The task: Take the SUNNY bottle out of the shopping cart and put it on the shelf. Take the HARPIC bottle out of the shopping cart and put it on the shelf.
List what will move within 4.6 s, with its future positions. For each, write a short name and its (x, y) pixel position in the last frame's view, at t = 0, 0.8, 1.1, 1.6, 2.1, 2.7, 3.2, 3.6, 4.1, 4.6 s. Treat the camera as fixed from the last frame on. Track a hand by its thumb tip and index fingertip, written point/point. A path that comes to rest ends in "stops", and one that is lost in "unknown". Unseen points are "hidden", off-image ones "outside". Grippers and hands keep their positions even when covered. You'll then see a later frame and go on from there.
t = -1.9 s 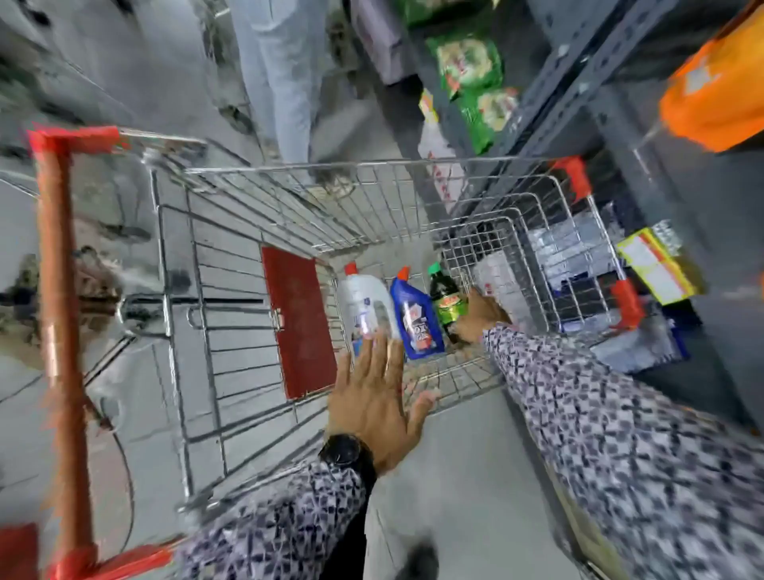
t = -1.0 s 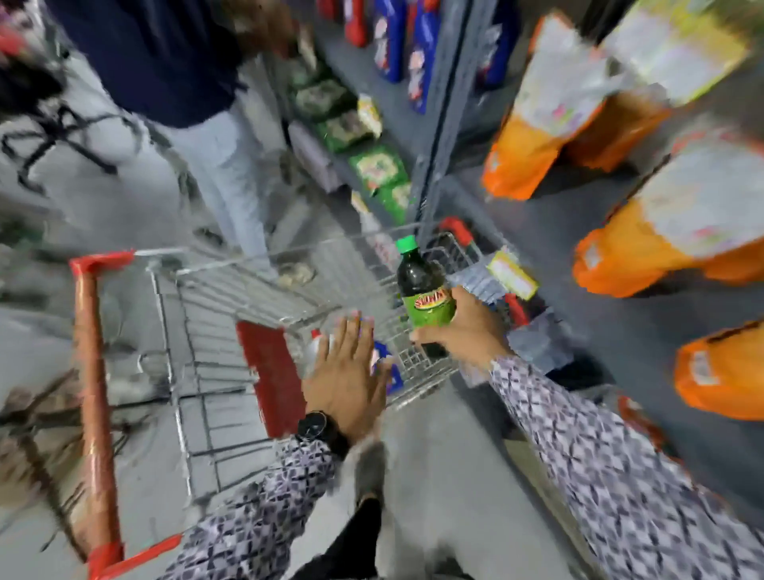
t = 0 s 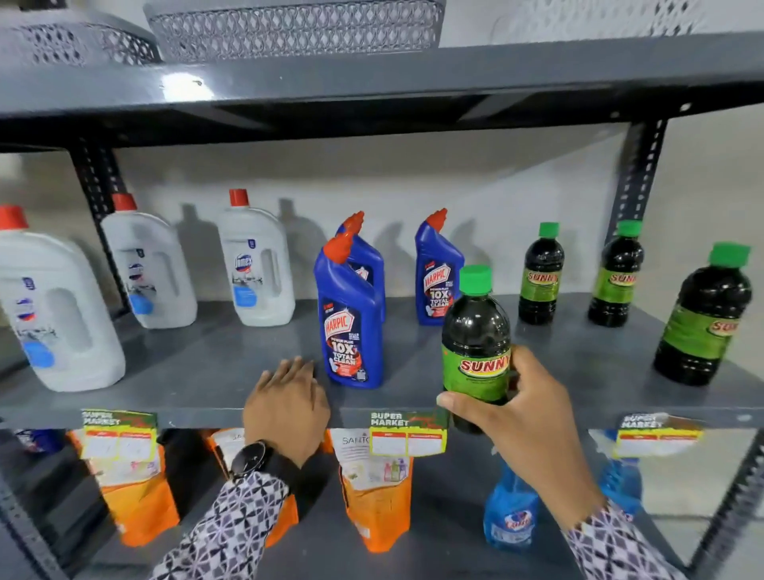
dark SUNNY bottle with green cap: (476, 353) (509, 311) stops
blue HARPIC bottle with red cap: outside outside outside outside outside outside outside (346, 374) (296, 348) (302, 349)
left hand: (312, 385)/(307, 369) (316, 383)/(309, 372) (309, 432)/(293, 390) outside outside outside outside (323, 454)/(287, 370) (255, 389)/(246, 331) (258, 384)/(251, 332)
right hand: (441, 404)/(475, 369) (475, 355)/(513, 319) (461, 404)/(479, 369) outside outside outside outside (371, 467)/(370, 397) (295, 393)/(305, 352) (291, 387)/(306, 345)

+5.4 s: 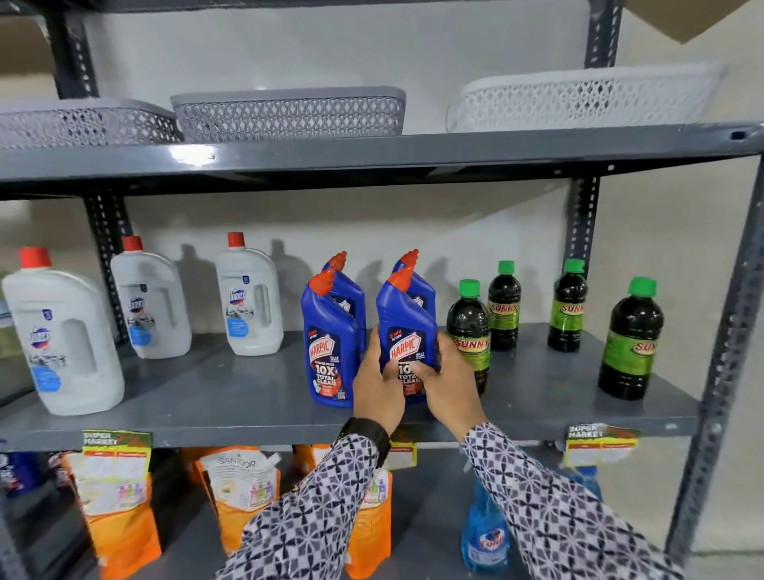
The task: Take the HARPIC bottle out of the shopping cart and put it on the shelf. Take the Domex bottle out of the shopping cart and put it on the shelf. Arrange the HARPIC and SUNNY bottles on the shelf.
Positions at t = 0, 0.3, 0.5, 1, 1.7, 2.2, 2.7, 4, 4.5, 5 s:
white Domex bottle with red cap: outside outside outside outside outside outside (131, 518) (182, 332) (200, 329) (188, 330)
left hand: (393, 361)/(379, 323) (394, 386)/(377, 346) (340, 425)/(340, 393) outside outside outside (81, 555)/(85, 503) (154, 387)/(160, 351) (173, 385)/(181, 358) (252, 385)/(257, 353)
right hand: (414, 365)/(425, 335) (427, 390)/(442, 343) (400, 412)/(398, 376) outside outside outside (197, 500)/(177, 492) (203, 399)/(209, 351) (218, 388)/(227, 345) (334, 375)/(345, 346)

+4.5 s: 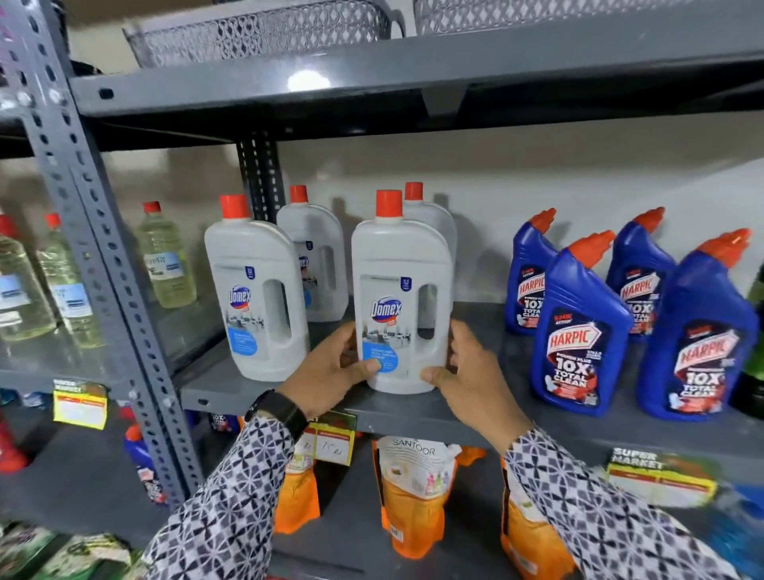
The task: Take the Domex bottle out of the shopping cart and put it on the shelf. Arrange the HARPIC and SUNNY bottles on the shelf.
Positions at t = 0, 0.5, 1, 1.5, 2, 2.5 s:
blue HARPIC bottle with red cap: (698, 335) (698, 335) (698, 335) (698, 335) (705, 334) (719, 336)
left hand: (377, 363)/(376, 330) (500, 381)/(498, 338) (558, 387)/(537, 342) (622, 392)/(622, 366) (699, 390)/(679, 357) (718, 394)/(682, 343)
right hand: (425, 372)/(432, 321) (610, 380)/(635, 342) (591, 385)/(603, 336) (762, 400)/outside (745, 403)/(754, 351) outside

